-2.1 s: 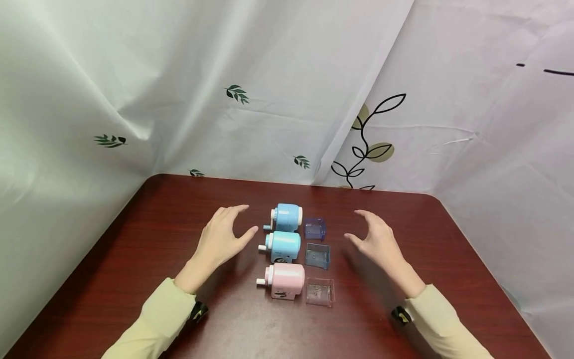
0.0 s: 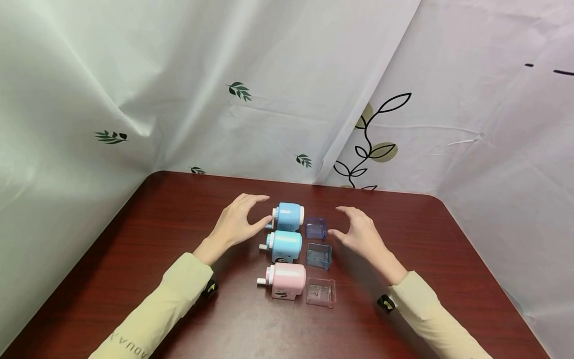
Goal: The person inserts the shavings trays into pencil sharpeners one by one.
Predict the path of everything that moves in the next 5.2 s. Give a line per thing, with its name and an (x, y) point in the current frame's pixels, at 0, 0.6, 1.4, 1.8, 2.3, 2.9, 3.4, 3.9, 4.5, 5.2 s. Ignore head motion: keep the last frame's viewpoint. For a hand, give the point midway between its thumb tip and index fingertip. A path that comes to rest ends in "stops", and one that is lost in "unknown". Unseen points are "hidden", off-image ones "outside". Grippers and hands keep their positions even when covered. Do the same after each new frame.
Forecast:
left hand: (265, 208) (268, 211) (274, 214) (277, 214) (280, 214) (284, 214) (287, 215) stops
right hand: (330, 221) (326, 225) (319, 229) (319, 231) (319, 232) (318, 231) (317, 231) (315, 231) stops

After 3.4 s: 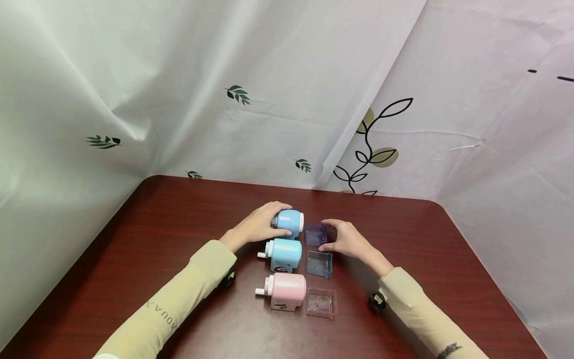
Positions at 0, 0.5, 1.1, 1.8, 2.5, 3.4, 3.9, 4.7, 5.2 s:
right hand: (317, 237) (315, 238) (315, 237) (312, 237) (308, 235) (304, 235) stops

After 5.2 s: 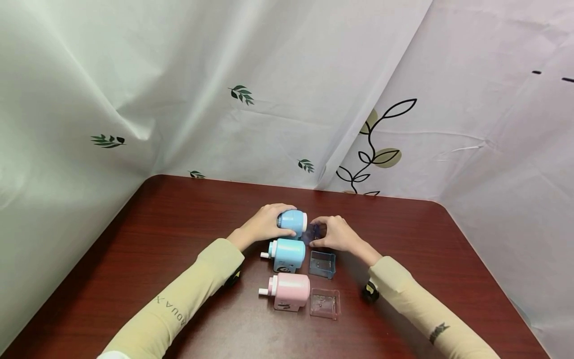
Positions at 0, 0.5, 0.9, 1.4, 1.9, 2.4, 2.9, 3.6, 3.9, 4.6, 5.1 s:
right hand: (307, 236) (306, 235) (306, 235) (306, 235) (304, 233) (302, 232) (299, 233) (298, 234) (297, 234) stops

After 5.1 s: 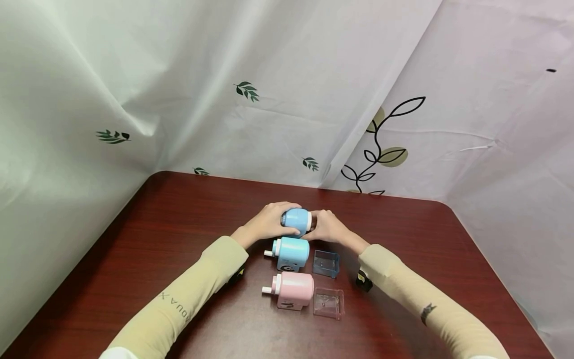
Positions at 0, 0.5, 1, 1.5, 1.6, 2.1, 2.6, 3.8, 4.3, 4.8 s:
left hand: (297, 222) (297, 222) (297, 222) (297, 221) (296, 222) (297, 221) (300, 217) (304, 229) (306, 233) (301, 241)
right hand: (297, 232) (297, 232) (297, 231) (297, 230) (298, 231) (297, 232) (306, 231) (321, 229) (321, 235) (325, 248)

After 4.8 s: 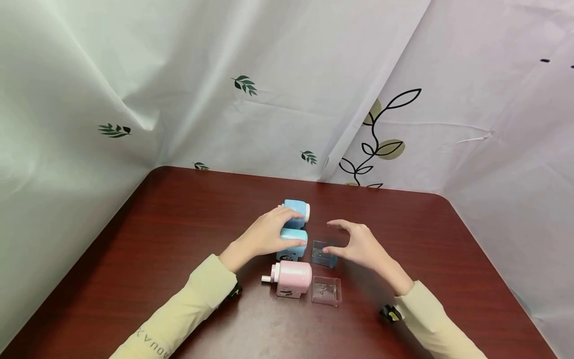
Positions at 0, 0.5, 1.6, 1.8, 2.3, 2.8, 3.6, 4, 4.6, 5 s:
teal transparent shavings tray: (325, 254) (325, 254) (324, 253) (324, 254) (324, 254) (324, 255) (320, 254) (317, 254) (313, 254) (310, 253)
left hand: (299, 232) (298, 241) (297, 244) stops
right hand: (322, 239) (326, 251) (325, 258) (324, 259) (325, 259) (324, 260) (320, 258) (317, 258) (311, 258) (309, 256)

